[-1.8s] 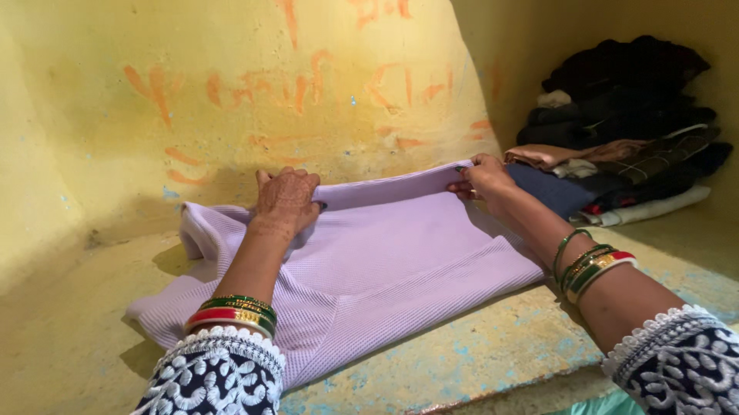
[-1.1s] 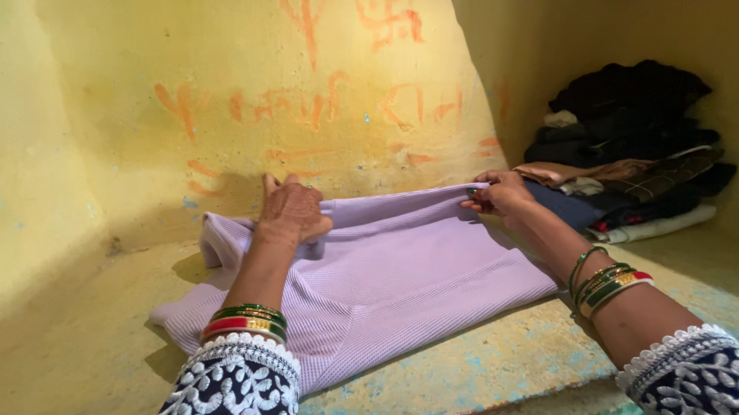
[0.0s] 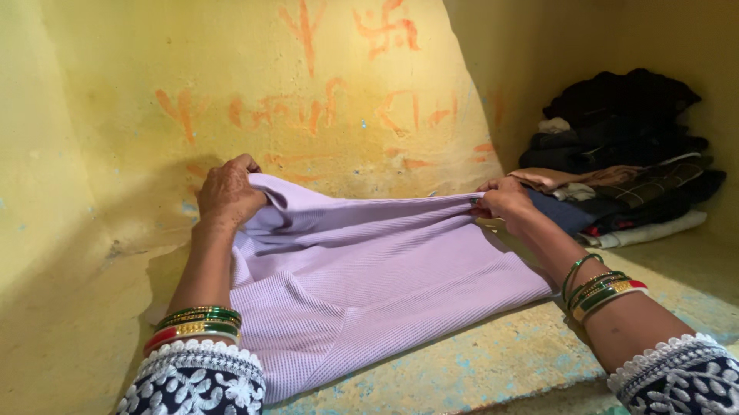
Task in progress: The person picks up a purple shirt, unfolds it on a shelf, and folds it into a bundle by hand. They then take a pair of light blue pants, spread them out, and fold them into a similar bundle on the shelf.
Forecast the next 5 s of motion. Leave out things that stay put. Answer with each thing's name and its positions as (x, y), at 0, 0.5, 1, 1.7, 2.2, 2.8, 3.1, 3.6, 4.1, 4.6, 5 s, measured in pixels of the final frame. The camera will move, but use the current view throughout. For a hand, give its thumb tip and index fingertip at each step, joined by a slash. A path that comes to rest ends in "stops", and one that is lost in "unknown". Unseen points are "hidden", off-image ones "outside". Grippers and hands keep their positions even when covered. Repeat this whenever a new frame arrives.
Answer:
purple ribbed shirt: (369, 286) (361, 295) (358, 297) (358, 293) (359, 287) (352, 289) (355, 289) (347, 288) (344, 288) (350, 293) (354, 292)
left hand: (274, 193)/(259, 178) (267, 214)/(255, 222) (289, 214)/(277, 241) (317, 249)/(312, 236) (304, 249)/(308, 230) (291, 255)/(292, 247) (266, 182)/(260, 177) (232, 230)/(205, 262) (229, 225)/(220, 224) (255, 238)/(260, 214) (268, 269)/(261, 257)
right hand: (480, 201)/(475, 197) (492, 201)/(481, 199) (488, 207)/(490, 210) (464, 227)/(467, 214) (484, 208)/(487, 207) (425, 243)/(422, 235) (418, 243)/(416, 236) (429, 239)/(424, 232) stops

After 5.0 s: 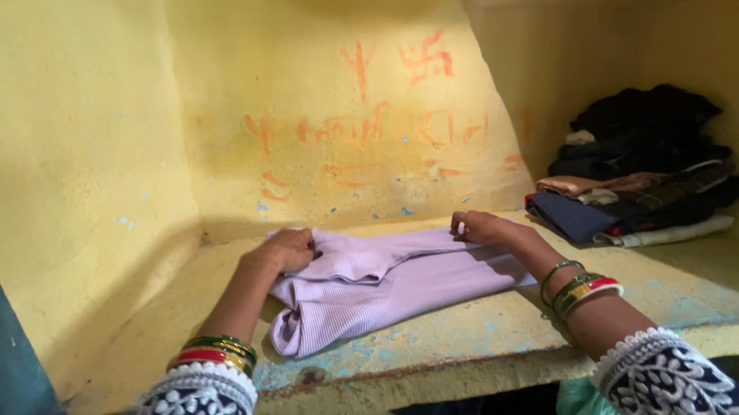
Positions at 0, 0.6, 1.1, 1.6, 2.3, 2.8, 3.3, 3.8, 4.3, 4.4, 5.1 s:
purple ribbed shirt: (387, 277) (390, 271) (387, 270) (368, 280) (367, 282) (399, 271) (367, 276) (354, 297) (354, 283) (357, 280) (381, 221)
left hand: (315, 253)/(308, 244) (377, 247)/(367, 233) (372, 245)/(364, 237) (346, 224)/(345, 221) (357, 254)/(371, 253) (346, 231)/(357, 224) (281, 192)/(277, 189) (344, 246)/(340, 249) (333, 241)/(326, 234) (323, 229)/(316, 220) (310, 193)/(327, 213)
right hand: (458, 237)/(455, 230) (508, 233)/(540, 241) (487, 218)/(498, 211) (381, 206)/(390, 214) (424, 246)/(455, 250) (457, 205)/(470, 210) (342, 191)/(348, 197) (337, 280)/(339, 249) (363, 240)/(380, 227) (368, 249)/(391, 264) (370, 181)/(355, 154)

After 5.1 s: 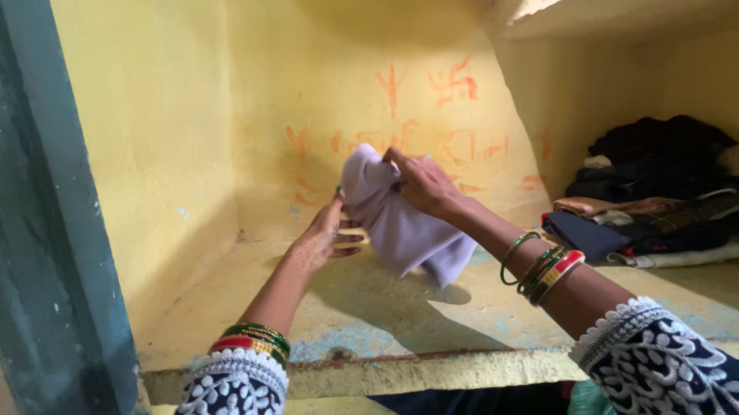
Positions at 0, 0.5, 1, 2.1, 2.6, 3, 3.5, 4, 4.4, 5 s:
purple ribbed shirt: (406, 221) (400, 261) (393, 261) (401, 255) (488, 192) (618, 109) (643, 109) (641, 128) (653, 121) (654, 126)
left hand: (344, 193)/(357, 213) (338, 211)/(324, 228) (364, 242)/(324, 224) (378, 239)/(360, 243) (454, 175)/(434, 177) (585, 110)/(555, 99) (618, 116)/(599, 105) (615, 137)/(604, 125) (651, 112)/(632, 83) (643, 129)/(631, 135)
right hand: (398, 185)/(386, 160) (415, 246)/(382, 229) (402, 244)/(421, 223) (419, 249)/(434, 210) (513, 183)/(536, 144) (646, 86)/(675, 51) (668, 105)/(677, 90) (658, 130)/(659, 123) (660, 134)/(663, 125) (660, 135)/(656, 125)

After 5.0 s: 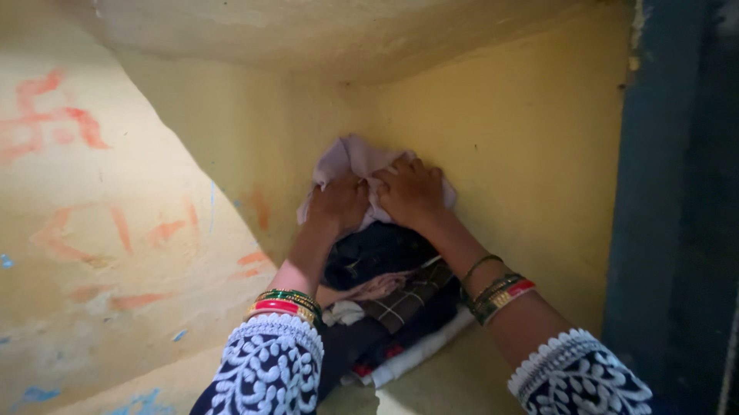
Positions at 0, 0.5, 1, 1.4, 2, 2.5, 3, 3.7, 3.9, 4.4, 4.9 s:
purple ribbed shirt: (372, 182) (360, 171) (385, 155) stops
left hand: (364, 186)/(358, 192) (322, 189)/(306, 148) outside unknown
right hand: (382, 192)/(377, 179) (364, 188)/(361, 160) outside unknown

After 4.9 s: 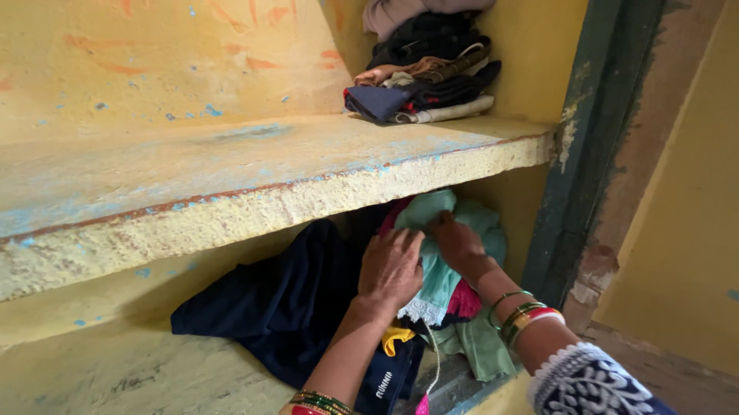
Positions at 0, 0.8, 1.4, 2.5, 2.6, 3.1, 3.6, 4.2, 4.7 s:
light blue pants with lace cuffs: (448, 248) (553, 235) (691, 95) outside outside (109, 19) outside (117, 2) outside
left hand: (417, 262)/(418, 234) (527, 271)/(455, 209) (635, 270)/(457, 208) outside outside outside outside outside outside
right hand: (441, 236)/(427, 224) (575, 156)/(556, 159) outside outside outside outside outside outside outside

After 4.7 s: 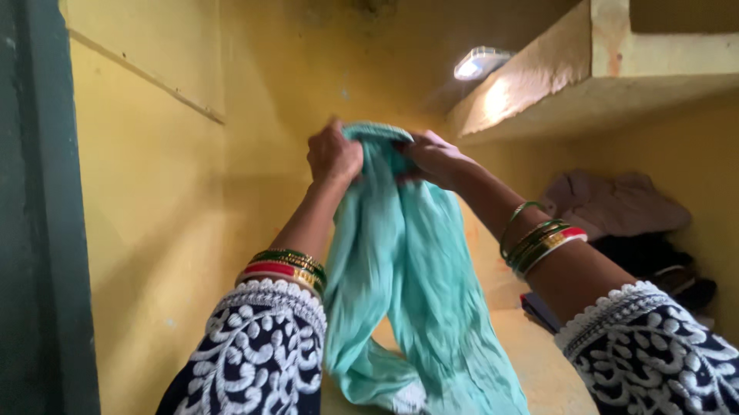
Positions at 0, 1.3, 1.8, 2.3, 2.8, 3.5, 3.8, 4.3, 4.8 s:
light blue pants with lace cuffs: (398, 259) (382, 249) (375, 206) (371, 184) (370, 218) (373, 277) (377, 272) (384, 270) (374, 266)
left hand: (345, 143)/(342, 127) (325, 148)/(324, 139) (330, 114)/(324, 82) (325, 127)/(325, 108) (323, 145)/(321, 125) (332, 195)/(328, 180) (348, 181)/(344, 175) (376, 178)/(352, 173) (376, 148)/(350, 149)
right hand: (395, 147)/(389, 146) (391, 147)/(401, 153) (395, 107)/(397, 92) (392, 127)/(398, 105) (392, 140)/(399, 131) (404, 194)/(414, 191) (396, 185)/(401, 193) (392, 176)/(399, 165) (385, 148)/(388, 146)

